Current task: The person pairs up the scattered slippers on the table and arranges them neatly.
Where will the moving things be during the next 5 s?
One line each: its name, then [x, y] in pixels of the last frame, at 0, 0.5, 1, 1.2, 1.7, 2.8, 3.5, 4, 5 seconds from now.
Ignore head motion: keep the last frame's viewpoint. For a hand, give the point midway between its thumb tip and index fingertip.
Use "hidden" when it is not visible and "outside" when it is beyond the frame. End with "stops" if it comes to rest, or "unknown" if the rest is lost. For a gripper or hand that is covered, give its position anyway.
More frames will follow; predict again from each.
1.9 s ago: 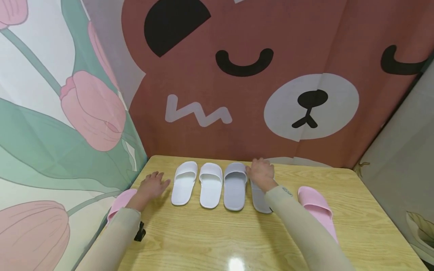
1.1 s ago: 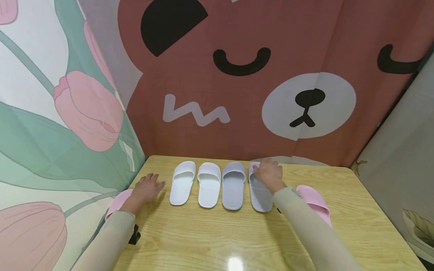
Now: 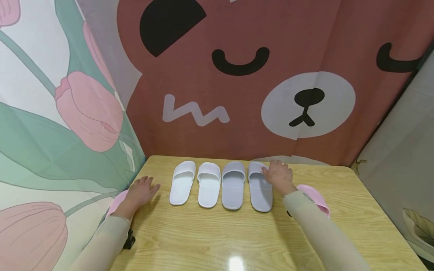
left hand: [156, 182] [154, 184] [150, 185] [149, 186] [146, 188] [141, 194] [137, 196] stops
right hand: [270, 167] [274, 168] [279, 170] [280, 170] [284, 173] [297, 181] [302, 187] [303, 189] [304, 194]

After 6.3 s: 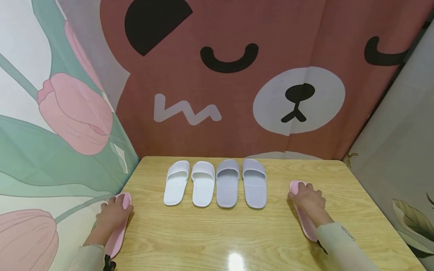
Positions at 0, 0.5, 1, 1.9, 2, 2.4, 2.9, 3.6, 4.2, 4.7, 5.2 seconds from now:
pink slipper: [119, 224] [119, 225] [121, 222] [124, 218] [124, 217] [127, 215] [130, 212] [132, 210] [135, 207] [138, 204] [140, 202]
pink slipper: [307, 211] [307, 211] [308, 210] [308, 208] [307, 207] [308, 205] [308, 205] [309, 204] [310, 203] stops
left hand: [128, 201] [128, 201] [129, 199] [134, 195] [135, 194] [137, 191] [141, 189] [142, 187] [146, 184] [149, 182] [150, 180]

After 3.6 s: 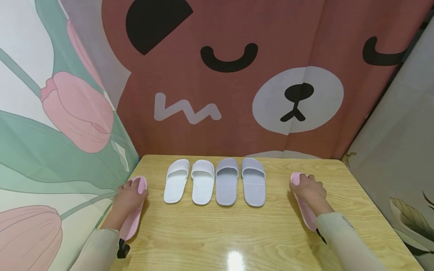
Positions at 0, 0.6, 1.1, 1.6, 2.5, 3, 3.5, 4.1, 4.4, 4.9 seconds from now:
pink slipper: [132, 208] [135, 205] [138, 202] [140, 200] [143, 197] [144, 196] [147, 193] [153, 190] [157, 188] [161, 187]
left hand: [143, 185] [146, 182] [149, 180] [151, 179] [155, 175] [156, 174] [160, 170] [165, 168] [169, 166] [174, 166]

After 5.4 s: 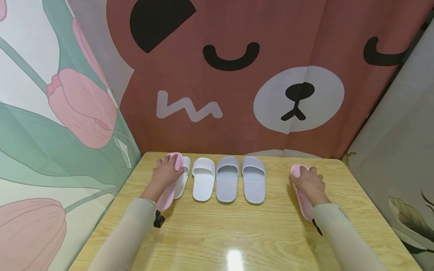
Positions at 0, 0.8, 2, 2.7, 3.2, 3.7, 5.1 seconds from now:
pink slipper: [168, 182] [175, 181] [183, 180] [189, 178] [195, 178] [200, 177] hidden
left hand: [181, 162] [187, 161] [196, 160] [201, 160] [208, 160] [213, 159] unknown

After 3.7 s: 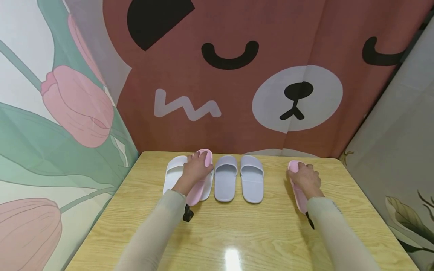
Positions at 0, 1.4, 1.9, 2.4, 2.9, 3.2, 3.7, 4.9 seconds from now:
pink slipper: [198, 177] hidden [217, 176] [224, 176] [232, 177] [236, 178] [242, 179] [265, 183]

